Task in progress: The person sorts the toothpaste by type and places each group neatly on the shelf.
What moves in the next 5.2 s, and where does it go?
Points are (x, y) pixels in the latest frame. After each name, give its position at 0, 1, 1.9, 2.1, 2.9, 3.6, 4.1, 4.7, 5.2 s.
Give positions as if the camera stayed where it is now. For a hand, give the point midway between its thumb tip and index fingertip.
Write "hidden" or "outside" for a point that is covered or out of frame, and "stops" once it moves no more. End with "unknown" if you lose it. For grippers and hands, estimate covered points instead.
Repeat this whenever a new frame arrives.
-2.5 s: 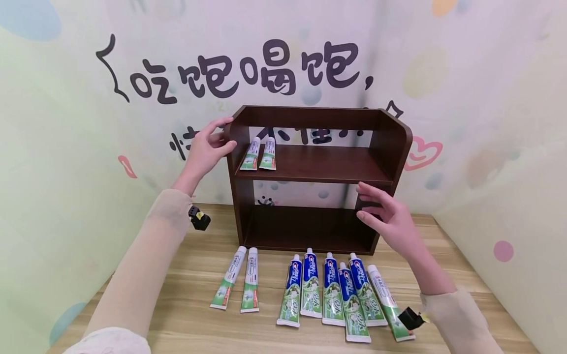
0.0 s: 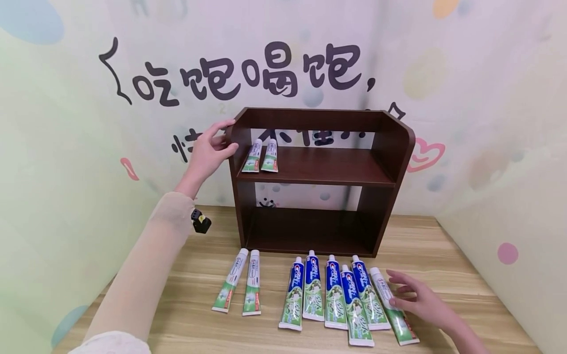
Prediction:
white and green toothpaste tube: (392, 305) (391, 306) (393, 307) (395, 306) (391, 302) (385, 292) (383, 284) (379, 268) (373, 243)
right hand: (386, 285) (378, 292) (380, 291) (382, 289) (382, 283) (380, 276) (377, 267) (374, 250) (370, 227)

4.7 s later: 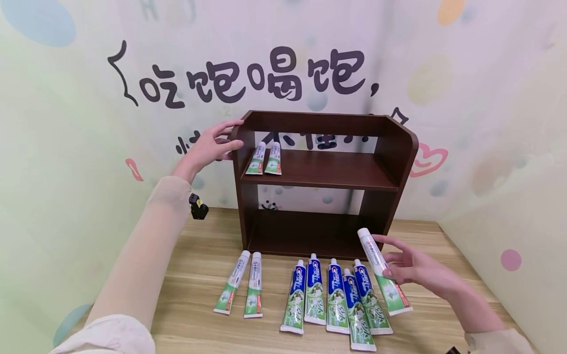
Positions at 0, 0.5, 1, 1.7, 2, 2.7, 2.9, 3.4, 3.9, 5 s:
white and green toothpaste tube: (383, 270) (377, 246) (361, 207) (339, 159) (334, 147) (322, 128) (316, 133) (311, 150) (313, 156) (308, 162)
right hand: (377, 253) (373, 230) (359, 194) (340, 147) (334, 136) (322, 120) (318, 126) (311, 144) (312, 150) (306, 158)

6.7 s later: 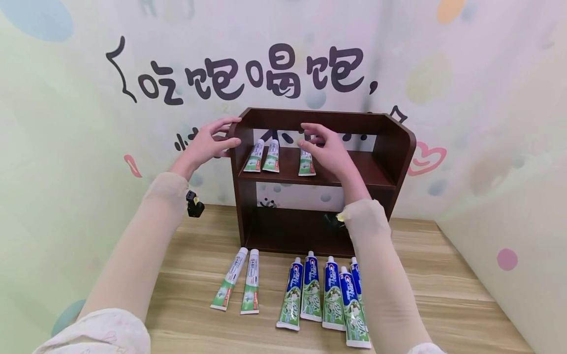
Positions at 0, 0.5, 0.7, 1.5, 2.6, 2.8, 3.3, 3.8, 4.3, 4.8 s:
right hand: (299, 134) (287, 149) (279, 160) (257, 213) (251, 260) (251, 262) (251, 267) (253, 266) (254, 263) (254, 255)

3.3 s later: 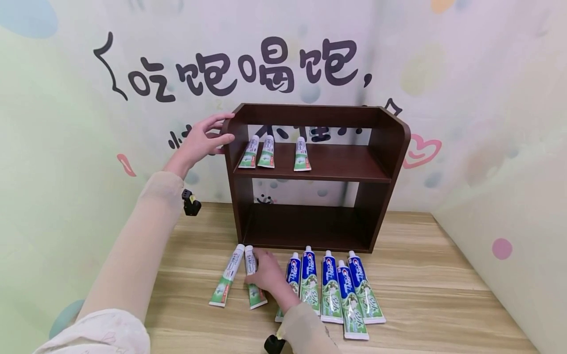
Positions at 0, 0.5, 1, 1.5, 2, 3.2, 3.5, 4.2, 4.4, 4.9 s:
white and green toothpaste tube: (253, 277) (254, 277) (253, 276) (252, 269) (253, 257) (272, 207) (282, 192) (303, 170) (312, 163) (325, 144)
right hand: (248, 264) (250, 263) (251, 260) (251, 252) (251, 240) (272, 192) (282, 178) (305, 158) (313, 151) (327, 132)

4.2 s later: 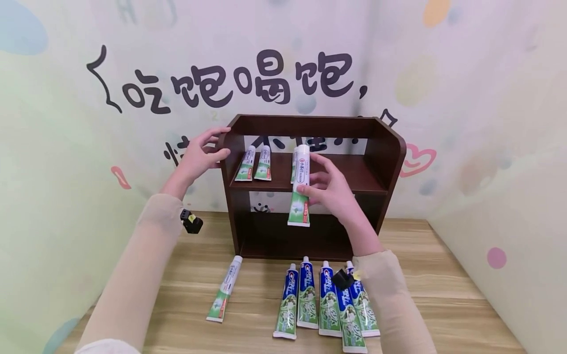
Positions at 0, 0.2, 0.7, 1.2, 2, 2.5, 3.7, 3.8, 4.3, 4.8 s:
white and green toothpaste tube: (300, 187) (310, 179) (322, 160) (328, 150) (330, 157) (331, 164) (328, 168) stops
right hand: (302, 170) (310, 164) (324, 145) (327, 138) (329, 150) (331, 159) (328, 164) (328, 164) unknown

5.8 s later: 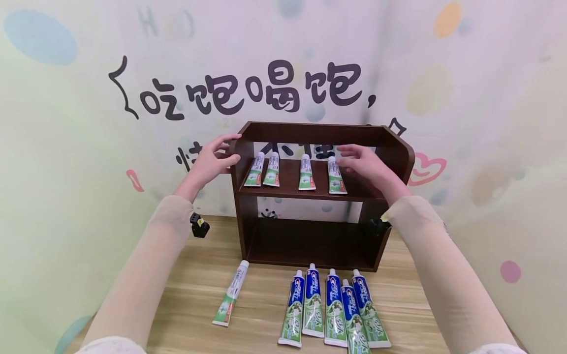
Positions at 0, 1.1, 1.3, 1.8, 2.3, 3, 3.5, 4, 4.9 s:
white and green toothpaste tube: (231, 293) (231, 293) (231, 293) (231, 293) (231, 293) (232, 291) (243, 292) (246, 293) (249, 293)
right hand: (336, 154) (291, 165) (283, 177) (265, 205) (249, 240) (234, 269) (240, 272) (242, 274) (244, 275)

